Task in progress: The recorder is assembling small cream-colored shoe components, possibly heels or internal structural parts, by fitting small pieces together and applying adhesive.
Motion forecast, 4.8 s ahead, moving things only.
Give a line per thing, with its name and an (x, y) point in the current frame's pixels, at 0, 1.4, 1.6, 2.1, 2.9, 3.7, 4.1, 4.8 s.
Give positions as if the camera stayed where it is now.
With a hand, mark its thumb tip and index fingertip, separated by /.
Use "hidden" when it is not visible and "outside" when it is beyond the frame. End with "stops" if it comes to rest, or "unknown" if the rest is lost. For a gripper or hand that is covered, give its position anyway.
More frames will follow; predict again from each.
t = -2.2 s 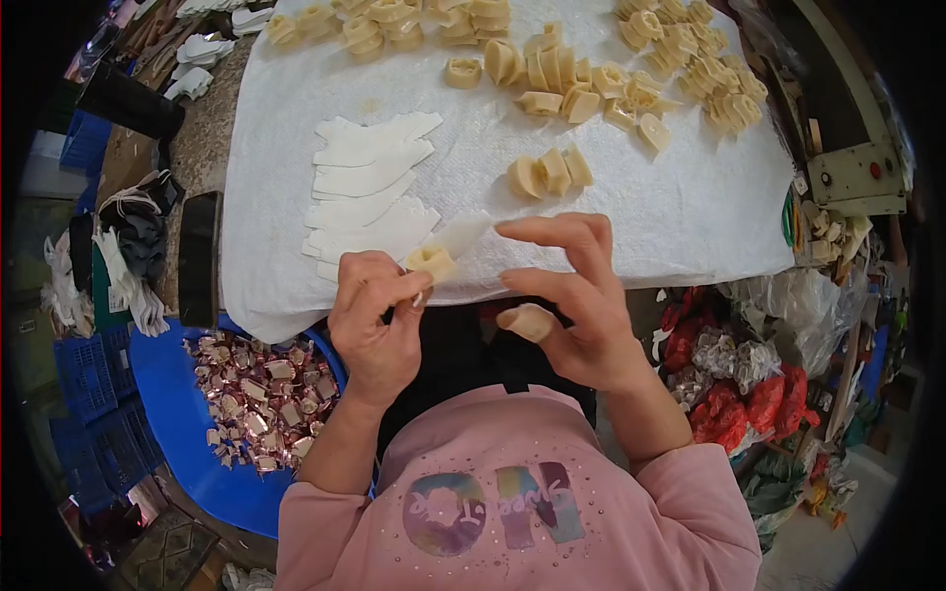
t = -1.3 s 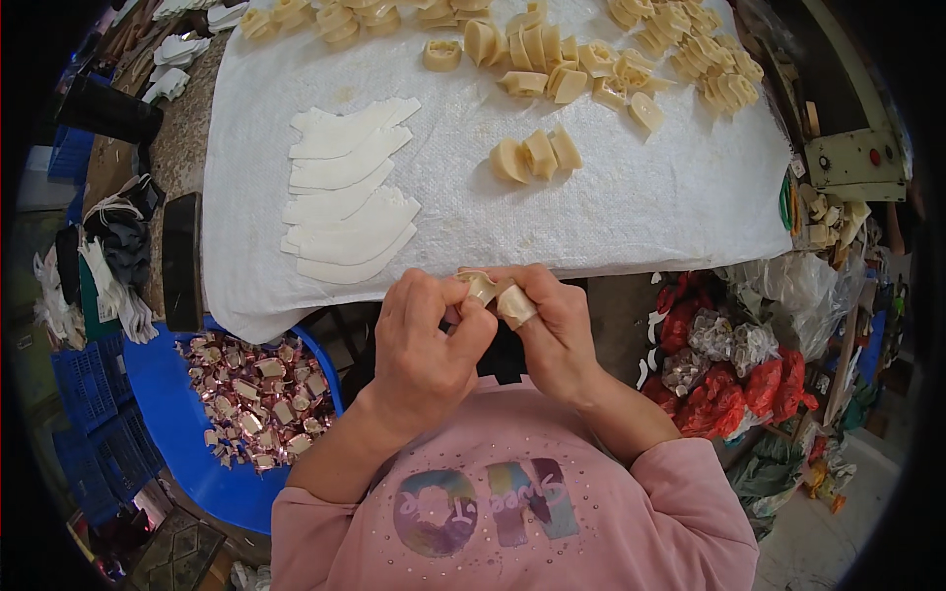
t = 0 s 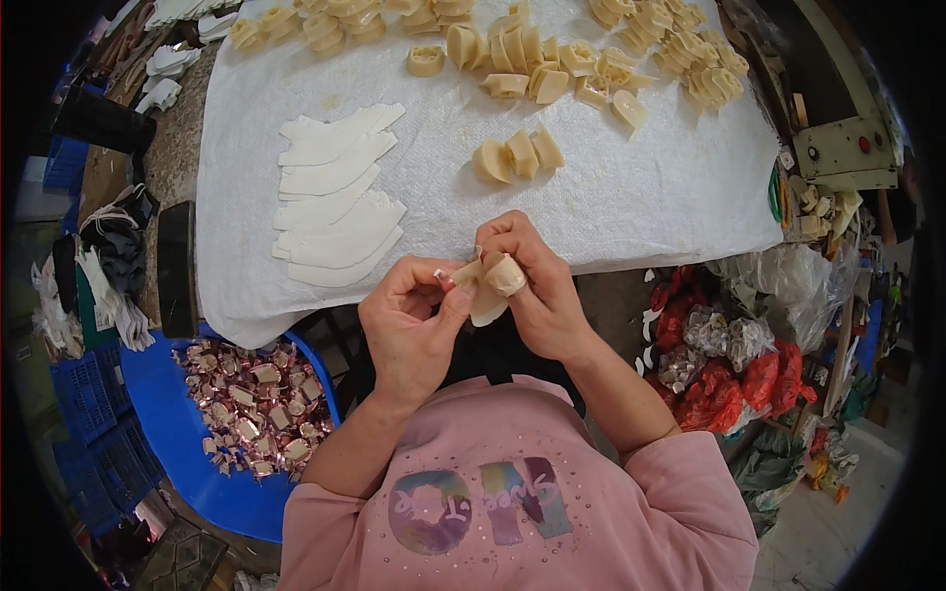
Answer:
cream plastic heel block: (483, 294) (474, 315) (483, 319) (463, 300) (459, 289) (483, 296) (479, 287) (412, 286)
white and metallic pink cover strip: (448, 279) (465, 288) (457, 301) (460, 279) (453, 276) (469, 273) (482, 256) (420, 258)
left hand: (468, 283)/(457, 276) (457, 306)/(464, 238) (447, 307)/(454, 224) (435, 276)/(435, 232) (465, 343)/(435, 219) (494, 305)/(470, 261) (498, 292)/(458, 267) (431, 290)/(392, 269)
right hand: (486, 274)/(488, 262) (472, 292)/(466, 266) (465, 273)/(454, 285) (473, 302)/(437, 264) (463, 289)/(469, 258) (495, 255)/(487, 261) (503, 246)/(477, 253) (492, 226)/(455, 216)

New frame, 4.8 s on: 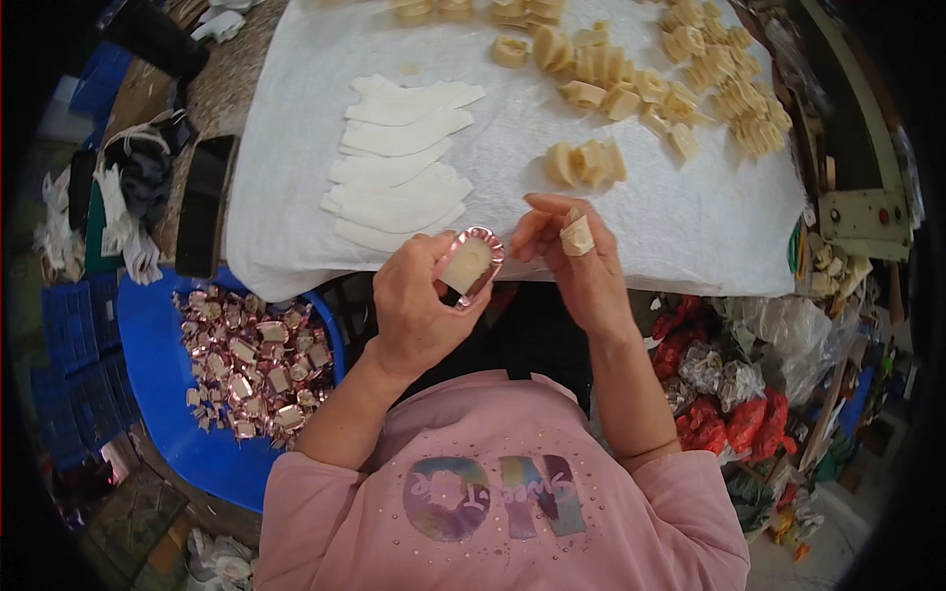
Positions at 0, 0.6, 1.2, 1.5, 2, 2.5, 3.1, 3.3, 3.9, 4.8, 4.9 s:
cream plastic heel block: (610, 163) (610, 163) (610, 163) (610, 163) (610, 163) (620, 166) (614, 199) (605, 234) (531, 280) (511, 259) (514, 263)
white and metallic pink cover strip: (395, 205) (395, 205) (352, 210) (372, 191) (536, 242) (468, 225) (471, 231) (469, 235) (472, 248) (478, 258) (485, 260)
left hand: (482, 273)/(454, 243) (233, 327)/(203, 321) (371, 237)/(308, 167) (363, 237)/(338, 174) (444, 263)/(430, 190) (471, 223)/(498, 208) (451, 219)/(487, 200) (454, 228)/(490, 209) (485, 254)/(520, 232) (478, 256)/(487, 247) (487, 261)/(495, 254)
right hand: (562, 221)/(523, 204) (441, 227)/(424, 201) (366, 210)/(358, 202) (398, 211)/(379, 193) (546, 212)/(552, 193) (628, 178)/(620, 137) (629, 222)/(616, 181) (608, 252)/(621, 211) (544, 279)/(566, 265) (545, 291)/(539, 279) (544, 293)/(541, 286)

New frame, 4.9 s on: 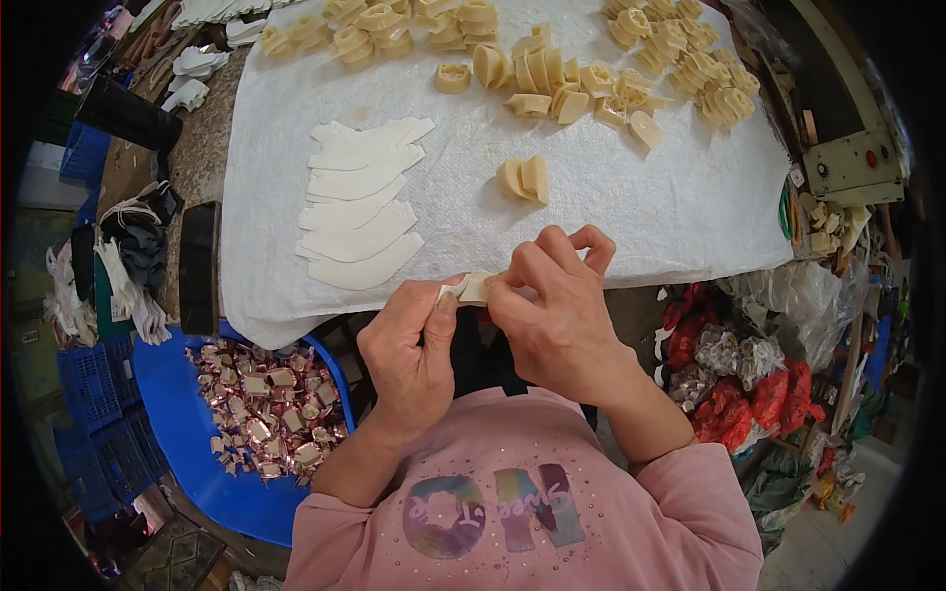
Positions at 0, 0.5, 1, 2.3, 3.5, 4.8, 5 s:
cream plastic heel block: (476, 288) (475, 278) (483, 310) (500, 299) (513, 308) (491, 308) (504, 324)
white and metallic pink cover strip: (451, 290) (468, 296) (482, 301) (493, 284) (497, 288) (483, 285) (491, 299)
left hand: (443, 293)/(455, 283) (456, 302)/(460, 277) (491, 313)/(472, 310) (483, 323)/(490, 315) (497, 299)/(491, 292) (485, 304)/(492, 249) (478, 302)/(494, 248)
right hand: (510, 313)/(501, 308) (510, 295)/(498, 289) (504, 333)/(497, 327) (525, 307)/(502, 294) (517, 294)/(513, 279) (499, 319)/(500, 274) (509, 279)/(488, 279)

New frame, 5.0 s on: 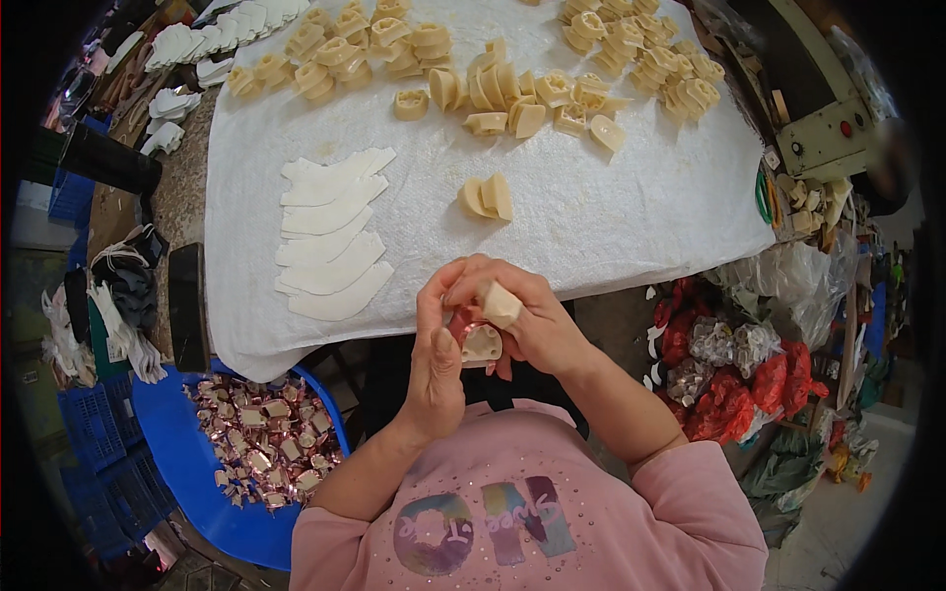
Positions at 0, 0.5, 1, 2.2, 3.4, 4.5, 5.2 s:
cream plastic heel block: (479, 343) (463, 326) (456, 314) (481, 321) (456, 322) hidden hidden
white and metallic pink cover strip: (463, 319) (448, 303) (435, 310) (464, 302) (437, 302) hidden hidden
white and metallic pink cover strip: (333, 272) (333, 272) (333, 272) (333, 272) (333, 272) (333, 272) (303, 254)
left hand: (446, 324)/(463, 269) (432, 312)/(441, 270) (392, 299)/(441, 252) (486, 336)/(466, 289) (425, 305)/(469, 307) (250, 387)/(229, 371) (329, 310)/(306, 292)
right hand: (479, 299)/(459, 300) (471, 330)/(440, 294) (479, 303)/(438, 285) (485, 281)/(482, 293) (462, 298)/(452, 292) (370, 293)/(351, 275) (321, 269)/(302, 268)

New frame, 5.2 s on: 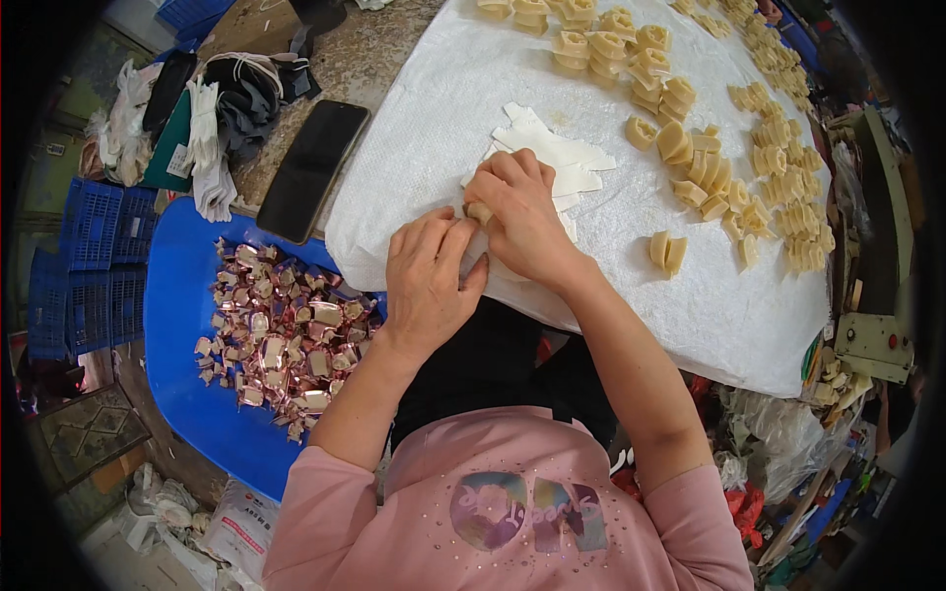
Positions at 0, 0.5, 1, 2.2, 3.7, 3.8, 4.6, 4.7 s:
cream plastic heel block: (676, 256) (676, 256) (676, 256) (674, 271) (648, 342) (648, 340) (628, 317) (631, 323)
white and metallic pink cover strip: (476, 192) (717, 249) (626, 310) (640, 224) (592, 319) (598, 321) (592, 323) (595, 330)
left hand: (477, 259)/(472, 231) (471, 262)/(471, 231) (596, 312)/(604, 288) (645, 231)/(647, 223) (603, 340)/(619, 311) (608, 339)/(622, 310) (593, 322)/(609, 305) (601, 327)/(612, 306)
right hand: (489, 217)/(473, 205) (747, 236)/(749, 233) (644, 334)/(659, 296) (683, 297)/(687, 260) (633, 338)/(675, 334) (632, 337)/(674, 333) (625, 335)/(632, 332) (625, 338)/(635, 334)

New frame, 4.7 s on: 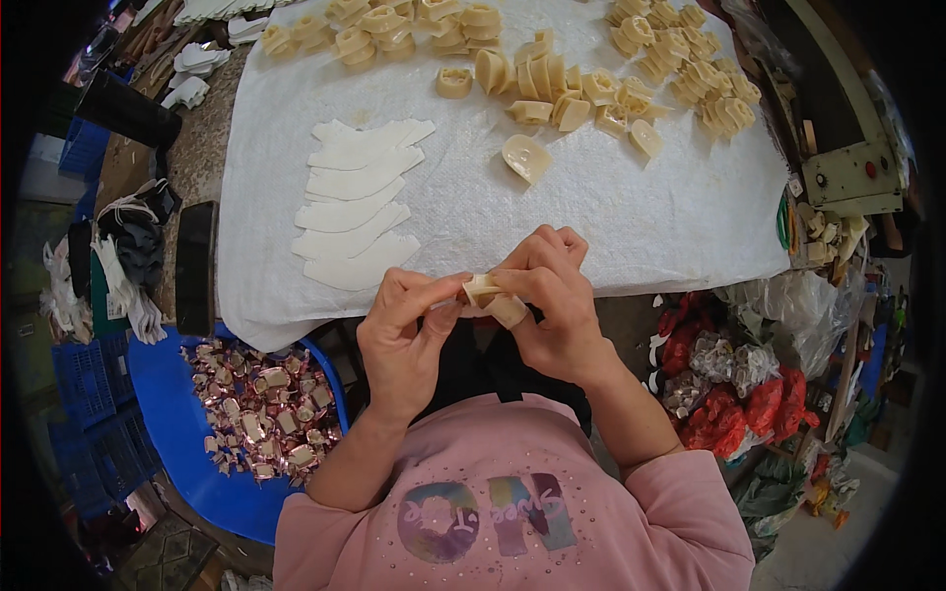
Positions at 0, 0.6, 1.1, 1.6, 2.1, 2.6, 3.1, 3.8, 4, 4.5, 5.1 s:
cream plastic heel block: (480, 290) (486, 309) (433, 289) (494, 301) (477, 311) (473, 311) (481, 307) (477, 315) (462, 322) (503, 340) (474, 306)
white and metallic pink cover strip: (466, 307) (484, 303) (482, 253) (489, 288) (485, 294) (477, 292) (485, 294) (496, 297) (490, 296) (475, 293) (457, 290)
left hand: (458, 305)/(459, 279) (494, 314)/(477, 309) (432, 307)/(430, 312) (477, 327)/(479, 317) (467, 322)/(456, 327) (467, 310)/(466, 298) (516, 285)/(505, 277) (494, 323)/(489, 271) (471, 317)/(483, 251) (468, 326)/(490, 262) (459, 300)/(452, 245)
right hand: (503, 302)/(500, 296) (514, 318)/(496, 311) (505, 311)/(497, 288) (532, 303)/(501, 288) (502, 301)/(485, 284) (490, 285)/(477, 250) (522, 273)/(528, 271) (518, 301)/(524, 244) (476, 336)/(472, 280) (479, 301)/(468, 305) (486, 313)/(458, 273)

